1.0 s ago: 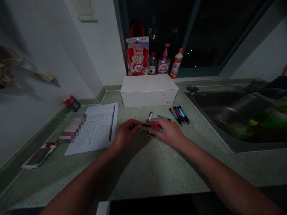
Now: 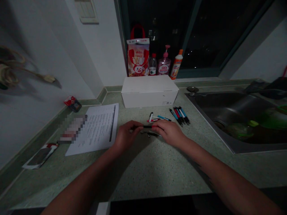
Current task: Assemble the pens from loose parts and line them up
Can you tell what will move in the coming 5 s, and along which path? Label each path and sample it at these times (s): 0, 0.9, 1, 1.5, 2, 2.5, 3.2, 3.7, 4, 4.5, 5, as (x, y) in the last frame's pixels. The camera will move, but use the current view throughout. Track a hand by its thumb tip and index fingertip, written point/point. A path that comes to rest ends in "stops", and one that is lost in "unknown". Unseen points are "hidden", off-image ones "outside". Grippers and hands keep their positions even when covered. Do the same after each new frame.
red click pen: (152, 127) (151, 123) (152, 120) (161, 120) (164, 124) (165, 125) (165, 125) (171, 109) (189, 104) (188, 109) (187, 115)
left hand: (141, 127)/(142, 128) (138, 123)/(139, 125) (139, 122)/(139, 125) (144, 125)/(145, 131) stops
right hand: (153, 128)/(152, 129) (154, 125)/(154, 120) (157, 120)/(158, 118) (162, 113)/(166, 107) (163, 113)/(164, 109) (162, 114)/(163, 107) (163, 113)/(163, 109) (171, 108)/(169, 106) (188, 109)/(184, 107) (185, 113)/(182, 108) (167, 120)/(163, 117)

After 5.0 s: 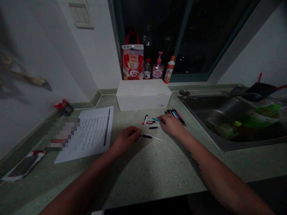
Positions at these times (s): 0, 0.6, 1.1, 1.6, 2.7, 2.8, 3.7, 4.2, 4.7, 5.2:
blue click pen barrel: (158, 120) (158, 116) (160, 115) (162, 114) (157, 119) (152, 122) (142, 129) (141, 131) (144, 128) (156, 130)
thin white ink refill: (157, 139) (157, 139) (157, 139) (157, 139) (157, 139) hidden hidden hidden hidden (149, 135)
left hand: (141, 131)/(141, 134) (140, 132)/(140, 133) (141, 133)/(142, 131) (137, 128)/(139, 127) (141, 133)/(142, 129) (143, 135)/(142, 130) (136, 130)/(138, 130) (136, 130)/(139, 129) (136, 131)/(139, 123) (135, 131)/(139, 127)
right hand: (162, 122)/(158, 119) (158, 120)/(155, 117) (147, 141)/(143, 139) (160, 116)/(160, 115) (150, 120)/(151, 124) (147, 125)/(149, 129) (145, 133)/(140, 132) (145, 134)/(139, 132) (145, 132)/(141, 130) (156, 134)/(156, 135)

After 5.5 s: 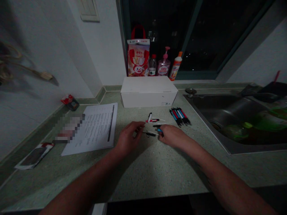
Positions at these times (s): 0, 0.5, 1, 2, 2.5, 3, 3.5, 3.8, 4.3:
blue click pen barrel: (160, 131) (159, 126) (152, 128) (161, 124) (157, 129) (158, 127) (154, 127) stops
thin white ink refill: (152, 131) (150, 126) (138, 123) (155, 117) (150, 126) (152, 120) (147, 124) stops
left hand: (140, 130)/(145, 126) (145, 129)/(144, 125) (138, 123)/(138, 123) (145, 129)/(145, 123) (145, 129)/(146, 124) (147, 132)/(147, 129) (138, 121)/(138, 121) (140, 123)/(140, 123) (141, 124)/(141, 124)
right hand: (162, 135)/(161, 135) (155, 130)/(156, 132) (151, 131)/(151, 135) (155, 125)/(156, 128) (156, 132)/(156, 134) (152, 131)/(153, 133) (153, 127)/(151, 131) stops

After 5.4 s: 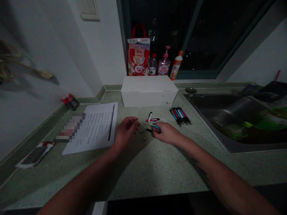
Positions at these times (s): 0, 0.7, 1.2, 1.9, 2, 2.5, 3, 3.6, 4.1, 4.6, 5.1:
blue click pen barrel: (157, 127) (155, 125) (152, 126) (153, 127) (153, 126) (152, 128) (151, 128) (150, 129) (150, 130) (155, 123) (156, 120)
black pen grip section: (149, 130) (138, 119) (144, 123) (144, 126) (145, 126) (146, 128) (147, 128) (144, 129) (145, 129) (149, 119) (155, 114)
left hand: (139, 121)/(137, 120) (135, 118)/(134, 117) (141, 122)/(139, 121) (144, 129)/(143, 126) (145, 128)/(144, 126) (144, 128)/(143, 129) (144, 127)/(144, 129) (144, 130)/(146, 129) (144, 131)/(146, 130) (141, 129)/(141, 119) (139, 132)/(144, 131)
right hand: (155, 133)/(156, 133) (154, 126)/(150, 127) (151, 129)/(147, 127) (152, 129)/(150, 127) (151, 129)/(150, 127) (150, 129)/(149, 127) (150, 129)/(149, 128) (151, 129)/(149, 132) (152, 129)/(151, 134) (153, 126)/(151, 126) (155, 120)/(152, 122)

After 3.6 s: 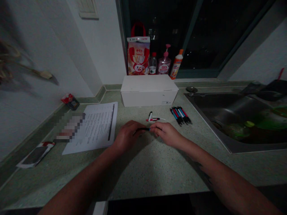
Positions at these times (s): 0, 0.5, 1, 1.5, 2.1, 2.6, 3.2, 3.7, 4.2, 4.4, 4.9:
blue click pen barrel: (150, 129) (150, 129) (155, 123) (156, 120) (152, 125) (151, 127) (150, 128) (151, 128) (153, 125) stops
black pen grip section: (144, 129) (145, 129) (149, 119) (155, 114) (148, 122) (146, 125) stops
left hand: (144, 130)/(146, 129) (144, 130)/(146, 130) (141, 129)/(141, 119) (139, 132)/(144, 130) (138, 124)/(143, 125) (136, 121)/(137, 119) (139, 123)/(138, 120) (139, 123)/(138, 122) (140, 125)/(140, 125) (139, 126)/(140, 126) (141, 126)/(141, 124)
right hand: (151, 129)/(149, 132) (152, 129)/(152, 133) (153, 125)/(151, 126) (155, 120)/(152, 121) (152, 127)/(149, 128) (150, 130)/(149, 129) (150, 131)/(149, 131) (150, 130)/(148, 129) (151, 128)/(149, 124) stops

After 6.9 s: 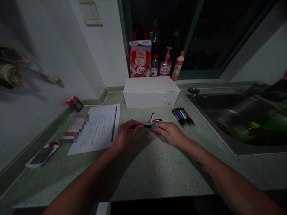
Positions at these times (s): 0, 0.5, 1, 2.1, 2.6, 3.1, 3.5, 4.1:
blue click pen barrel: (154, 127) (158, 123) (162, 126) (161, 128) (162, 127) (174, 113) (171, 109) (175, 117)
black pen grip section: (148, 126) (151, 128) (161, 135) (162, 138) (162, 138) (169, 132) (174, 128) (180, 123)
small metal pen tip: hidden (148, 131) (160, 141) (162, 145) (162, 143) (170, 137) (176, 133) (183, 127)
left hand: (143, 126)/(142, 128) (148, 132)/(147, 136) (147, 128)/(147, 135) (148, 129)/(147, 136) stops
right hand: (154, 129)/(151, 130) (161, 119)/(162, 115) (160, 117)/(161, 109) (159, 119)/(160, 113) (159, 119)/(159, 112) (172, 113)/(169, 108) (173, 116)/(169, 111) (158, 122)/(150, 118)

